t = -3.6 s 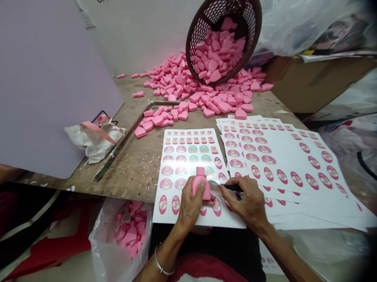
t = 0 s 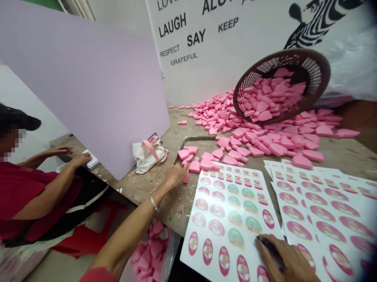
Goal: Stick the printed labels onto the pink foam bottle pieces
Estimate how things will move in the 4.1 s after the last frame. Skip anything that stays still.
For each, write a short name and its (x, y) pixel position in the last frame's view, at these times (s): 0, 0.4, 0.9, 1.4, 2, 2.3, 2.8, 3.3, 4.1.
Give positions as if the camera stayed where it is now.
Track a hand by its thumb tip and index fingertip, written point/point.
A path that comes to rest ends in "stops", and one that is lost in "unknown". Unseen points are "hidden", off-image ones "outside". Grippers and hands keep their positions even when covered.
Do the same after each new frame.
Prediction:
black tweezers: (270, 248) (280, 241) (255, 238) (251, 237) (261, 247) (259, 246) (256, 237) (221, 167) (245, 257)
pink foam bottle: (186, 176) (193, 185) (224, 235) (223, 235) (227, 236) (226, 235) (224, 234) hidden hidden
pink foam bottle: (208, 164) (208, 164) (208, 164) (208, 164) (208, 164) (208, 164) (208, 164) (207, 164) (223, 277)
green label sticker: (236, 238) (236, 238) (236, 238) (236, 235) (231, 241) (228, 239) (228, 238) hidden hidden
left hand: (187, 165)/(181, 171) (198, 184)/(195, 182) (231, 230)/(229, 230) (231, 230)/(230, 229) (210, 213)/(230, 221) (211, 213)/(232, 221) (229, 225)/(230, 227) unknown
right hand: (257, 247)/(258, 235) (270, 234)/(270, 239) (250, 236)/(250, 235) (244, 234)/(248, 237) (243, 236)/(239, 228) (241, 235)/(237, 229) (234, 236)/(242, 219) (219, 173)/(222, 166) (244, 264)/(235, 250)

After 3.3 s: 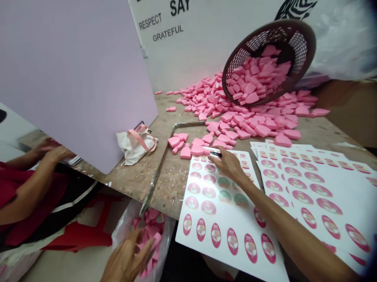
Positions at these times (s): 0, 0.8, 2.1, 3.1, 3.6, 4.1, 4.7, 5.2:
black tweezers: (213, 152) (239, 232) (240, 197) (248, 207) (247, 199) (238, 186) (273, 203) (261, 202)
pink foam bottle: (199, 150) (219, 253) (218, 201) (221, 204) (217, 204) hidden hidden hidden
pink foam bottle: (186, 153) (186, 153) (186, 153) (186, 153) (186, 153) (186, 153) (186, 147) (234, 199)
green label sticker: (225, 196) (225, 196) (227, 195) (223, 208) (221, 207) hidden hidden hidden
right hand: (211, 158)/(214, 150) (238, 239)/(229, 227) (234, 194)/(238, 196) (233, 204)/(229, 198) (226, 205)/(234, 187) (228, 188)/(228, 180) (263, 199)/(262, 197) (255, 198)/(257, 201)

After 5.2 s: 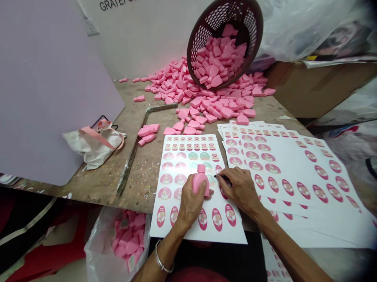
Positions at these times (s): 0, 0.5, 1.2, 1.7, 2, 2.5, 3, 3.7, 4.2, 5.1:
black tweezers: (223, 179) (231, 181) (223, 184) (214, 178) (217, 173) (220, 182) (199, 179) (206, 162) (205, 164) (207, 171)
pink foam bottle: (200, 182) (197, 181) (200, 184) (200, 181) (161, 211) hidden hidden hidden hidden hidden
pink foam bottle: (148, 129) (148, 129) (148, 129) (148, 129) (148, 129) (148, 129) (181, 182) (187, 171) (187, 169) (189, 172)
green label sticker: (211, 180) (213, 182) (200, 186) (200, 185) (160, 215) hidden hidden hidden hidden hidden
green label sticker: hidden hidden hidden hidden (194, 166) (194, 166) (194, 166) (194, 166) (196, 164) (186, 176)
left hand: (208, 178)/(205, 177) (202, 176)/(201, 175) (186, 175)/(204, 175) (192, 178)/(198, 177) (171, 211)/(173, 207) (143, 144)/(142, 141) (173, 181)/(172, 184) (192, 167)/(190, 169) (191, 165)/(189, 166) (172, 164)/(191, 164)
right hand: (219, 176)/(221, 179) (220, 177)/(225, 180) (209, 181)/(208, 175) (197, 190)/(206, 166) (201, 177)/(207, 164) (208, 181)/(209, 177) (192, 189)/(191, 169) (204, 161)/(204, 161) (201, 163)/(204, 164) (193, 169)/(192, 167)

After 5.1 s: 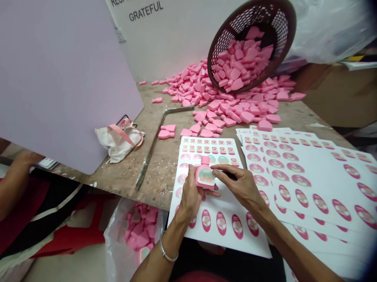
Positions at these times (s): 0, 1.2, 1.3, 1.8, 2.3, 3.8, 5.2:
black tweezers: (228, 174) (219, 134) (219, 130) (208, 132) (220, 125) (243, 165) (242, 182)
pink foam bottle: (207, 133) (207, 133) (208, 130) (204, 133) (209, 129) (220, 177) (219, 181)
green label sticker: (225, 171) (225, 171) (225, 171) (225, 171) (225, 171) (227, 169) (219, 183)
right hand: (214, 171)/(211, 169) (214, 133)/(216, 134) (215, 131)/(217, 134) (211, 137)/(210, 131) (213, 129)/(213, 135) (235, 166)/(241, 166) (227, 180)/(225, 175)

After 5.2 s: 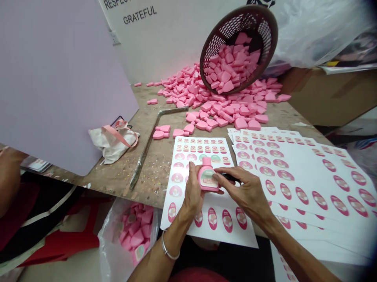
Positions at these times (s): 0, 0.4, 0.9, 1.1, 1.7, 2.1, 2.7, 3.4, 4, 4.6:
black tweezers: (229, 177) (233, 167) (214, 151) (197, 129) (200, 133) (216, 152) (216, 155) (215, 157) (215, 156) (219, 160)
pink foam bottle: (207, 176) (204, 173) (160, 224) hidden hidden hidden hidden hidden hidden hidden
pink foam bottle: (189, 128) (189, 128) (189, 128) (189, 128) (192, 137) (196, 159) (197, 158) (197, 158) (196, 158) (198, 161)
green label sticker: (209, 179) (205, 175) (159, 228) hidden hidden hidden hidden hidden hidden hidden
left hand: (191, 161)/(212, 165) (213, 175)/(211, 169) (164, 222)/(166, 209) unknown
right hand: (215, 176)/(214, 171) (217, 173)/(228, 163) (204, 155)/(207, 151) (197, 132)/(196, 128) (199, 134)/(196, 132) (214, 152)/(213, 152) (213, 154)/(214, 156) (212, 156)/(213, 158) (210, 156)/(213, 157) (207, 158)/(205, 156)

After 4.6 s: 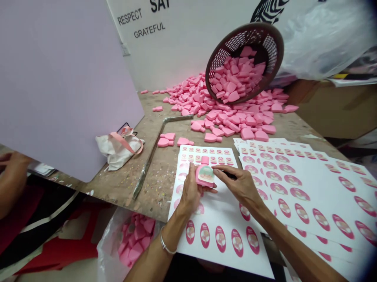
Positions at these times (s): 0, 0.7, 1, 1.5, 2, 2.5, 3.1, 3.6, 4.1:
black tweezers: (227, 174) (227, 175) (227, 175) (218, 168) (221, 136) (241, 159) (236, 167) (246, 164) (244, 174)
pink foam bottle: (205, 173) (204, 174) (204, 174) (198, 180) hidden hidden hidden hidden hidden
pink foam bottle: (212, 138) (212, 138) (212, 138) (212, 138) (211, 135) (213, 179) (218, 168) (215, 166) (219, 175)
green label sticker: (206, 174) (205, 177) (205, 175) (198, 181) hidden hidden hidden hidden hidden
left hand: (192, 162)/(211, 169) (190, 163)/(211, 168) (196, 164)/(212, 170) (194, 171)/(201, 177) (152, 203)/(152, 199) (220, 172)/(219, 177) (223, 162)/(220, 165) (220, 159)/(219, 163) (205, 160)/(224, 167)
right hand: (214, 171)/(212, 168) (214, 173)/(212, 170) (214, 173)/(212, 170) (207, 170)/(212, 159) (218, 140)/(218, 137) (234, 163)/(230, 162) (230, 166)/(231, 168) (234, 163)/(239, 167) (229, 171)/(227, 168)

